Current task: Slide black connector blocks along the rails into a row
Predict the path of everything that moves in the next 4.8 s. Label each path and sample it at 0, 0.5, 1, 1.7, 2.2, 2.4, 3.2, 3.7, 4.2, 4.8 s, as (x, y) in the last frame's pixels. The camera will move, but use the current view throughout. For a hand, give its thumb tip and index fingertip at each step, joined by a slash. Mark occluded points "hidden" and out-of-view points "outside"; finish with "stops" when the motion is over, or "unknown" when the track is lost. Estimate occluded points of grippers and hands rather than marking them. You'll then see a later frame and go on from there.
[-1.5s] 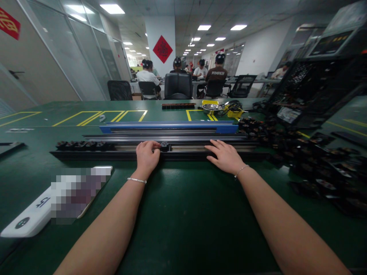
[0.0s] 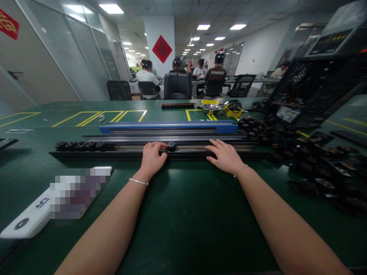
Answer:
black connector block: (172, 147) (173, 146) (175, 146) (177, 146) (178, 146) (178, 147) (180, 146) (181, 146) (183, 147) (184, 147)
left hand: (163, 153)/(168, 148) (164, 154)/(168, 148) (166, 155)/(170, 148) (168, 156)/(172, 149) (170, 158)/(173, 148) (171, 159)/(174, 147) (171, 159)/(176, 148) stops

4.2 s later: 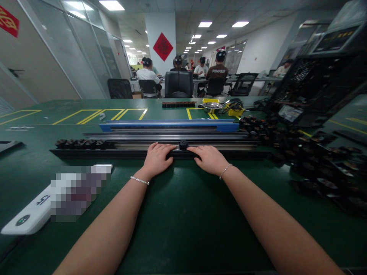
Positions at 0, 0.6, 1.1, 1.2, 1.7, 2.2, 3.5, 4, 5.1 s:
black connector block: (183, 145) (185, 145) (187, 145) (187, 145) (190, 145) (190, 145) (195, 145) (196, 145) (202, 145)
right hand: (195, 158)/(187, 149) (197, 158)/(189, 149) (199, 157)/(190, 149) (199, 157)/(191, 149) (202, 157)/(193, 149) (203, 157)/(194, 149) (206, 156)/(198, 150) (206, 156)/(199, 150) (210, 154)/(205, 151)

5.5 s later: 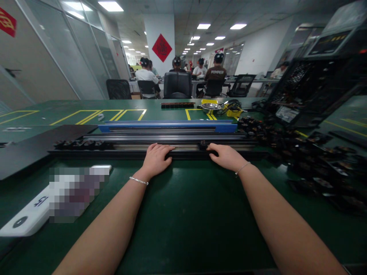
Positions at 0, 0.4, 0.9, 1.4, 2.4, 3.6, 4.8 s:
black connector block: (203, 145) (204, 145) (207, 145) (208, 144) (211, 145) (213, 144) (218, 143)
right hand: (211, 155)/(205, 151) (211, 154)/(207, 151) (208, 149)/(209, 146) (203, 145)/(205, 143) (206, 145)/(208, 144) (209, 145)/(210, 144) (213, 145)/(214, 144)

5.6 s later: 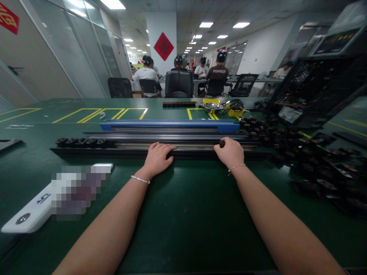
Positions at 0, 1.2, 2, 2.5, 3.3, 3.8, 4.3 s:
black connector block: (222, 143) (225, 143) (229, 143) (230, 143) (237, 143) (240, 143) (241, 143)
right hand: (218, 145)/(219, 144) (221, 145)/(222, 144) (224, 145)/(226, 143) (226, 144)/(228, 144) (232, 144)/(235, 143) (235, 145)/(238, 142) (236, 145)/(241, 141)

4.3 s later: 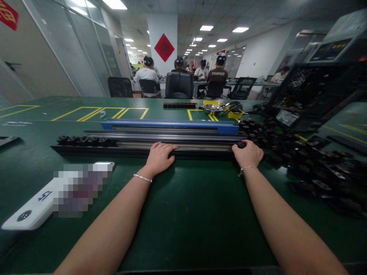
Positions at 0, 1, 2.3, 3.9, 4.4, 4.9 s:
black connector block: (242, 144) (255, 146) (265, 147) hidden hidden hidden
left hand: (174, 155)/(178, 148) (174, 155)/(178, 149) (174, 155)/(178, 149) (174, 155)/(178, 149) (171, 151)/(174, 145) (124, 136)/(111, 128)
right hand: (237, 146)/(242, 143) (249, 146)/(251, 145) (257, 147)/(261, 147) unknown

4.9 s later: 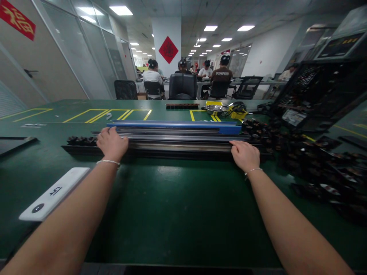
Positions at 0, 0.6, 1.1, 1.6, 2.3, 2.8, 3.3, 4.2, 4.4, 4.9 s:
black connector block: hidden hidden hidden hidden (126, 140) (128, 141) (131, 141) (138, 142) (138, 142) (141, 143)
left hand: (126, 136)/(114, 129) (120, 140)/(112, 139) (126, 142)/(117, 139) (131, 143)/(116, 138) (131, 143)/(122, 137) (134, 142)/(124, 137) (136, 141)/(128, 138) (143, 142)/(136, 139) (142, 144)/(135, 141) (146, 144)/(140, 144)

